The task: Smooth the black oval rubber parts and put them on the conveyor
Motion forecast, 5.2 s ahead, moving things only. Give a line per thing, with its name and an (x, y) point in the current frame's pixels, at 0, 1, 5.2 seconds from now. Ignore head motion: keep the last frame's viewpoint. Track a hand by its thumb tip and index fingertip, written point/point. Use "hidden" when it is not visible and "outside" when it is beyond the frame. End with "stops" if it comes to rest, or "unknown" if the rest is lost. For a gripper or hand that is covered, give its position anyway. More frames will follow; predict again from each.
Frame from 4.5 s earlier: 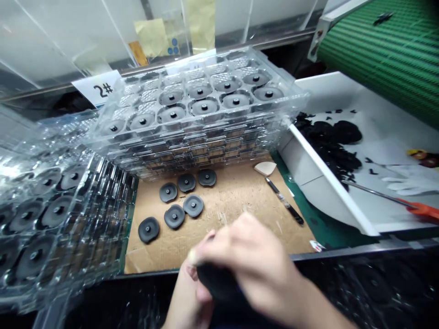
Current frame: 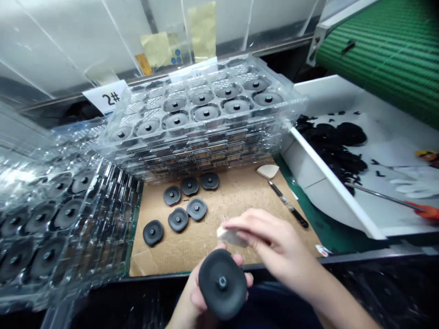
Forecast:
white wedge sponge: (231, 236) (239, 229) (239, 229)
black oval rubber part: (222, 283) (235, 286) hidden
left hand: (197, 296)/(223, 249) (246, 323)/(204, 234) unknown
right hand: (239, 237)/(219, 238) (245, 296)/(237, 291) (314, 145)/(327, 124)

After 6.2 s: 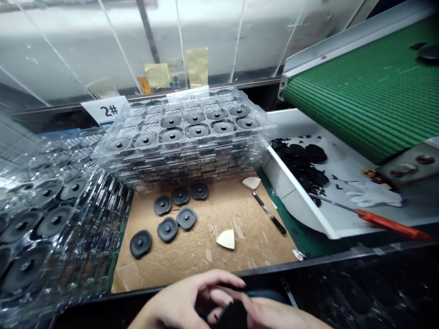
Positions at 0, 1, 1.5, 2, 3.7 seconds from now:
white wedge sponge: (226, 239) (202, 282) (221, 256) (212, 243) (211, 250)
black oval rubber part: (222, 270) (200, 263) (214, 275) (215, 280) (215, 279)

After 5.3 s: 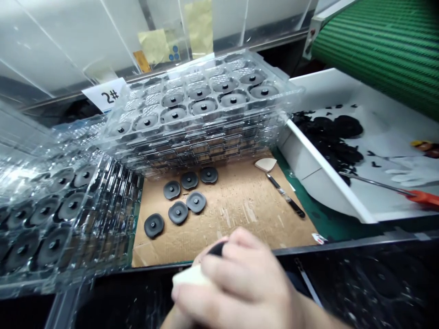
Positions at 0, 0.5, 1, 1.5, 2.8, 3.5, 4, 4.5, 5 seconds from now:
white wedge sponge: (189, 278) (237, 234) (199, 234) (210, 241) (196, 240) (203, 257) (234, 250) (208, 248) (233, 222)
black oval rubber part: (218, 251) (208, 245) (214, 255) (222, 266) (220, 268) (213, 242) (218, 256) (205, 253) (193, 249)
left hand: (208, 263)/(218, 248) (190, 257)/(203, 224) unknown
right hand: (212, 280)/(199, 274) (241, 235)/(231, 230) (222, 252)/(202, 242) (238, 237)/(216, 239) (224, 247)/(204, 248) (222, 258)/(202, 251) (245, 261)/(223, 254) (219, 250)/(198, 249) (241, 223)/(233, 215)

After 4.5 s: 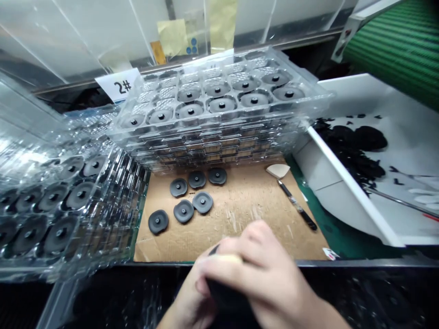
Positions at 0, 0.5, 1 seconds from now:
white wedge sponge: (226, 260) (242, 228) (240, 229)
black oval rubber part: (217, 261) (204, 255) (217, 256)
right hand: (238, 263)/(213, 258) (251, 230)/(242, 221) (253, 261)/(239, 242)

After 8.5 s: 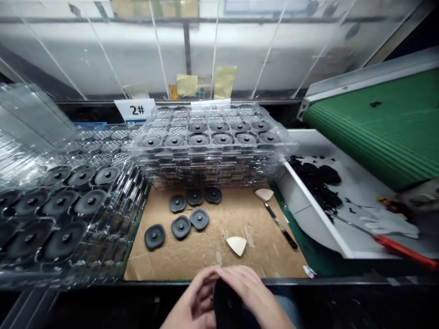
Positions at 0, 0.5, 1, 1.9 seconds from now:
white wedge sponge: (237, 245) (235, 240) (237, 245) (248, 320)
black oval rubber part: (228, 302) (212, 263) (208, 262) (227, 290)
left hand: (206, 320)/(216, 272) (201, 265)/(206, 244) (197, 266)/(202, 246) (232, 298)/(224, 259)
right hand: outside/(220, 278) (239, 257)/(234, 236) (239, 250)/(231, 238) (239, 306)/(221, 304)

